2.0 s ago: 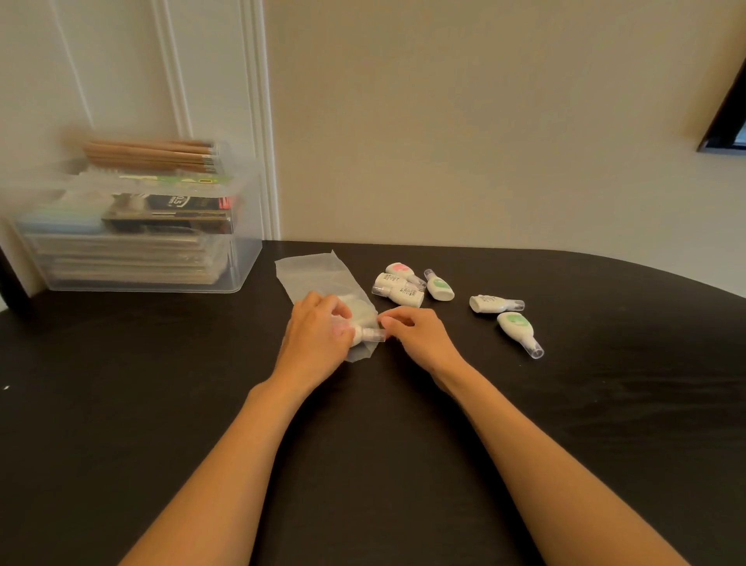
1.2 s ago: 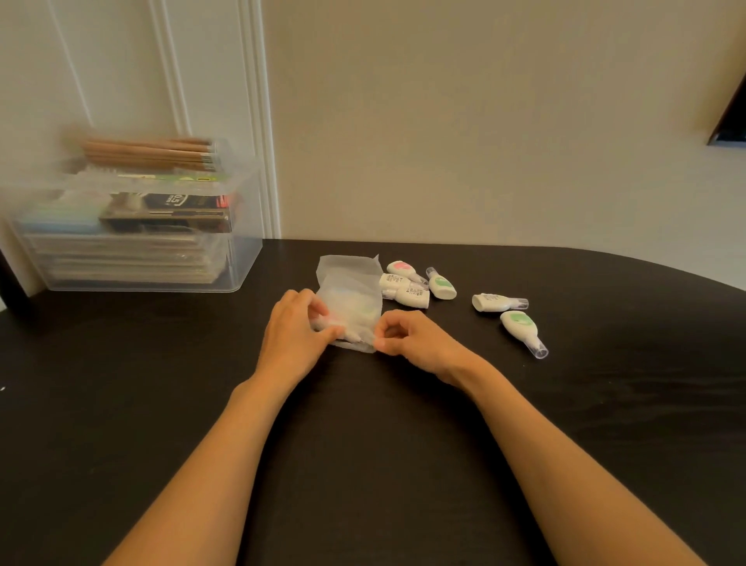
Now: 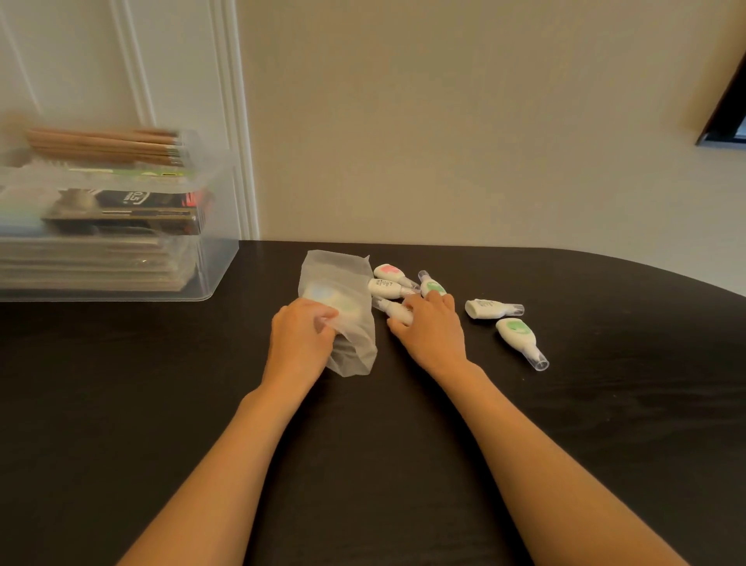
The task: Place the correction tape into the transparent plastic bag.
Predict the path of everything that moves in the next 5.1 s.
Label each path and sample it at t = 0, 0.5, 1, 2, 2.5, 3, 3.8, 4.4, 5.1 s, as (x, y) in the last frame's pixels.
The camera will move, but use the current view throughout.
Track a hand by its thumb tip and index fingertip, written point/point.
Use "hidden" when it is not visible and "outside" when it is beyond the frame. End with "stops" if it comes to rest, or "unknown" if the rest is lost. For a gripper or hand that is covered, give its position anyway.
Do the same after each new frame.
translucent plastic bag: (339, 309) (336, 307) (332, 306) (341, 313) (341, 307) (337, 316) (340, 346) stops
white correction tape with pink label: (324, 326) (317, 330) hidden hidden hidden hidden hidden (330, 361) (330, 361)
white correction tape with pink label: (397, 312) (365, 348) (343, 335) (353, 330) (352, 326) (360, 347) (358, 379) stops
white correction tape with blue label: (325, 292) (325, 292) (325, 292) (325, 292) (325, 292) (325, 292) (318, 316) (319, 293) (310, 286)
left hand: (327, 314)/(332, 300) (306, 319)/(304, 299) (330, 309)/(333, 303) (328, 314)/(326, 314) (330, 331)/(323, 322) (310, 353)/(308, 377) (313, 324)/(324, 318) (319, 309)/(318, 303) (320, 301)/(318, 313)
right hand: (395, 311)/(403, 305) (360, 344)/(357, 335) (339, 327)/(341, 312) (385, 362)/(379, 363) (372, 344)/(371, 344) (386, 357)/(387, 366) (352, 325)/(350, 344) (354, 312)/(334, 303) (364, 318)/(365, 328)

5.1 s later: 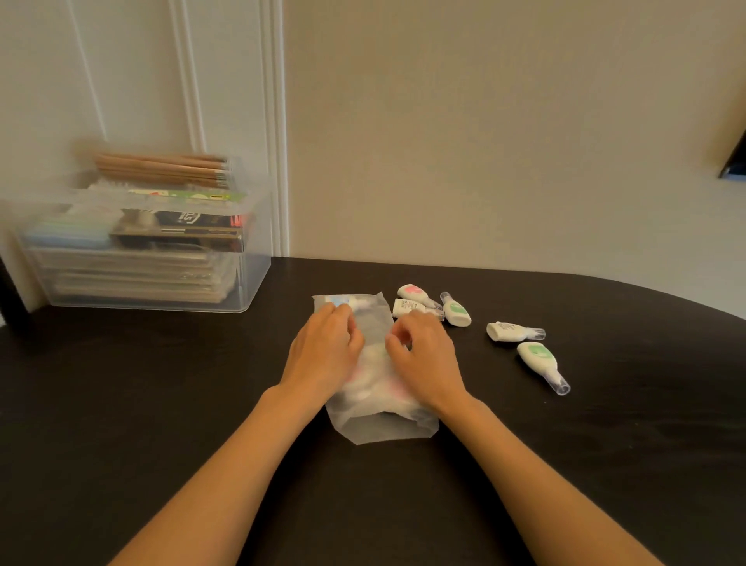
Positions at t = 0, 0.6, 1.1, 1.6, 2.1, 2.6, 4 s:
translucent plastic bag: (371, 364) (371, 364) (370, 364) (366, 361) (368, 362) (366, 361) (366, 348)
white correction tape with pink label: (354, 379) (354, 379) (354, 379) (354, 379) (354, 379) (359, 373) (358, 352)
white correction tape with pink label: (392, 397) (392, 397) (392, 397) (392, 397) (392, 397) (392, 397) (387, 382)
white correction tape with green label: hidden (373, 341) (367, 334) (363, 319) (363, 309) stops
left hand: (351, 318)/(348, 329) (362, 335)/(358, 341) (350, 336)/(347, 355) (346, 339)/(358, 331) (349, 340)/(359, 322) (340, 329)/(344, 354) (379, 379)/(362, 375)
right hand: (391, 336)/(392, 345) (399, 354)/(371, 351) (397, 351)/(375, 348) (387, 334)/(372, 319) (383, 333)/(373, 318) (393, 348)/(391, 366) (388, 367)/(393, 373)

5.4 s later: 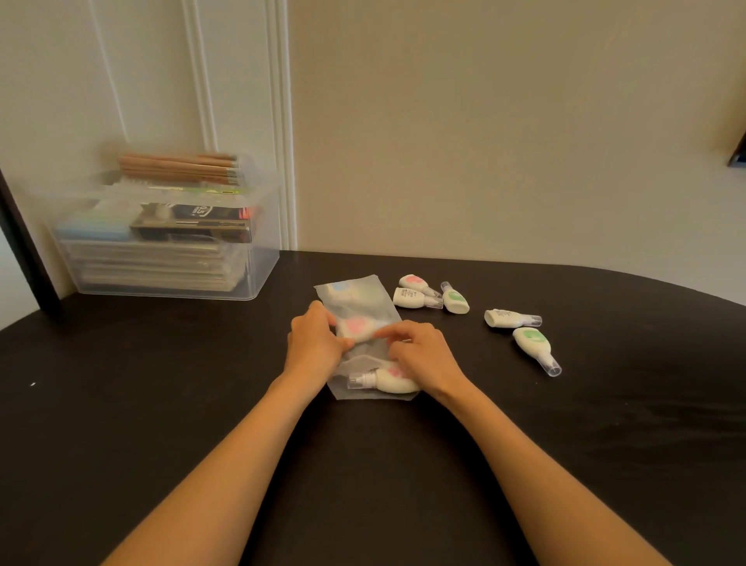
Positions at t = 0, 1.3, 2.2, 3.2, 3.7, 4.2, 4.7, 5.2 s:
translucent plastic bag: (362, 338) (360, 335) (363, 335) (353, 333) (354, 330) (353, 326) (360, 332) (358, 331)
white correction tape with pink label: (358, 328) (337, 302) hidden (339, 298) stops
white correction tape with pink label: (390, 378) (390, 378) (354, 329) (347, 320) (351, 318) (361, 314) (365, 314) (367, 311)
left hand: (354, 335)/(334, 324) (330, 311)/(328, 315) (345, 332)/(342, 308) (323, 336)/(331, 342) (340, 324)/(314, 337) (330, 322)/(324, 336) (352, 322)/(321, 332) (349, 311)/(325, 325)
right hand: (397, 345)/(372, 332) (390, 323)/(385, 334) (414, 385)/(410, 392) (368, 340)/(360, 333) (395, 342)/(373, 346) (380, 328)/(361, 331) (391, 331)/(371, 325) (388, 340)/(369, 318)

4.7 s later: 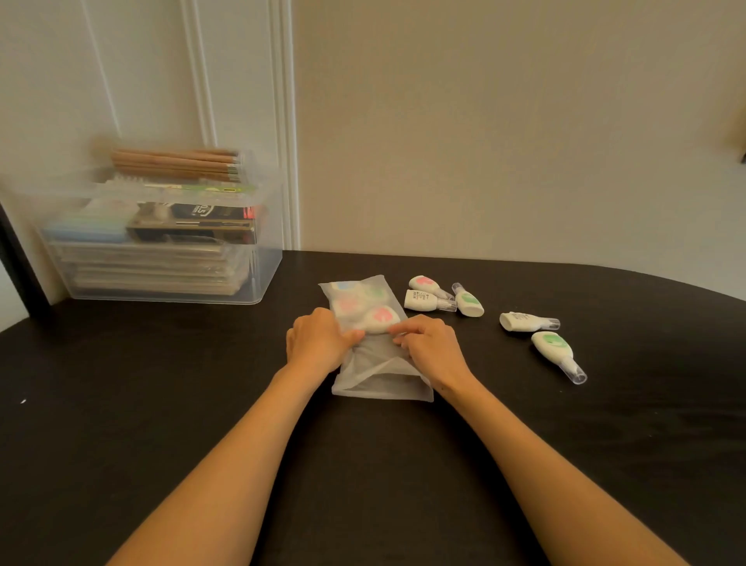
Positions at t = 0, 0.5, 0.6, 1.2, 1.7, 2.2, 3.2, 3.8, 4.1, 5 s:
translucent plastic bag: (372, 337) (370, 337) (370, 336) (379, 338) (377, 329) (380, 325) (378, 322) (383, 330) (377, 329) (375, 331)
white correction tape with pink label: (378, 319) (380, 316) (381, 315) (394, 310) stops
white correction tape with green label: (424, 301) (424, 301) (424, 301) (423, 299) (427, 306) (423, 340) (398, 357) (391, 348) (372, 334) (369, 328)
left hand: (363, 327)/(330, 337) (360, 315)/(335, 330) (355, 317)/(339, 331) (374, 313)/(378, 314) (379, 306)/(379, 304) (384, 340)/(381, 350) (408, 355)/(395, 333) (385, 339)/(385, 312) (361, 327)/(355, 310) (355, 340)/(360, 344)
right hand: (405, 337)/(384, 330) (402, 346)/(381, 323) (402, 345)/(383, 317) (438, 315)/(433, 296) (446, 304)/(441, 315) (459, 314)/(450, 348) (427, 344)/(419, 345) (417, 366)/(415, 374) (406, 374)/(408, 379) (402, 332)/(391, 337)

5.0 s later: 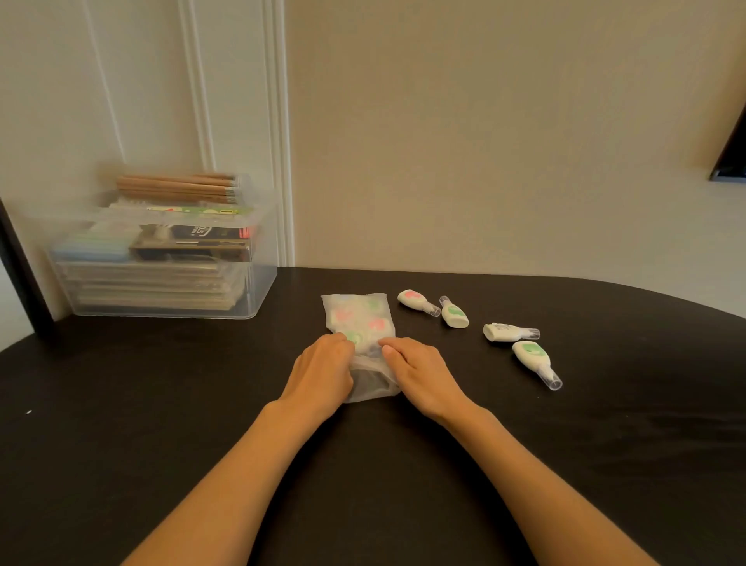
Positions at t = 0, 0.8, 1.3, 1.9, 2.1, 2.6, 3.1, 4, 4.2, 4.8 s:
translucent plastic bag: (362, 343) (365, 339) (368, 346) (371, 354) (372, 355) (397, 349) (399, 347) (388, 342) (389, 335) (379, 324)
white correction tape with green label: (535, 361) (535, 361) (535, 361) (535, 361) (535, 361) (524, 357) (506, 346) (436, 373) (420, 350) hidden
left hand: (344, 352)/(349, 355) (346, 356)/(340, 353) (362, 361)/(355, 371) (358, 359)/(341, 359) (352, 357)/(343, 357) (406, 362)/(381, 329) (413, 347)/(410, 353) (391, 351)/(387, 342) (384, 326)/(382, 324) (379, 319)/(386, 319)
right hand: (387, 343)/(379, 349) (383, 344)/(382, 352) (395, 353)/(392, 359) (396, 348)/(389, 341) (404, 344)/(393, 339) (512, 352)/(511, 336) (531, 352)/(519, 350) (455, 373)/(460, 372) (438, 352)/(444, 351) (411, 325)/(416, 325)

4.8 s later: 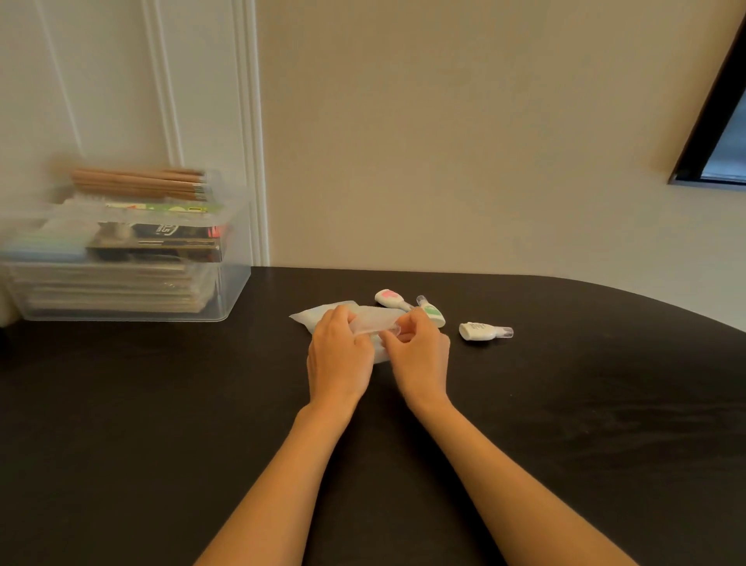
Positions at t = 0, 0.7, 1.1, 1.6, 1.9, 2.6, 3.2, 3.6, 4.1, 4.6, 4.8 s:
translucent plastic bag: (354, 326) (347, 324) (359, 338) (361, 351) (359, 347) (356, 359) (354, 358) (347, 361) (353, 354) stops
left hand: (354, 320)/(361, 320) (348, 322)/(356, 332) (373, 345)/(365, 326) (360, 323)/(335, 323) (351, 327)/(346, 324) (326, 320)/(321, 335) (331, 315)/(319, 329) (326, 300)/(307, 325) (321, 319)/(315, 325) (333, 311)/(313, 325) (324, 310)/(313, 322)
right hand: (387, 326)/(392, 326) (364, 353)/(355, 326) (398, 347)/(382, 310) (388, 376)/(388, 391) (388, 366)/(387, 379) (386, 374)/(376, 392) (386, 374)/(387, 388) (385, 310)/(376, 319) (357, 316)/(374, 335) (355, 311)/(372, 322) (353, 311)/(370, 325)

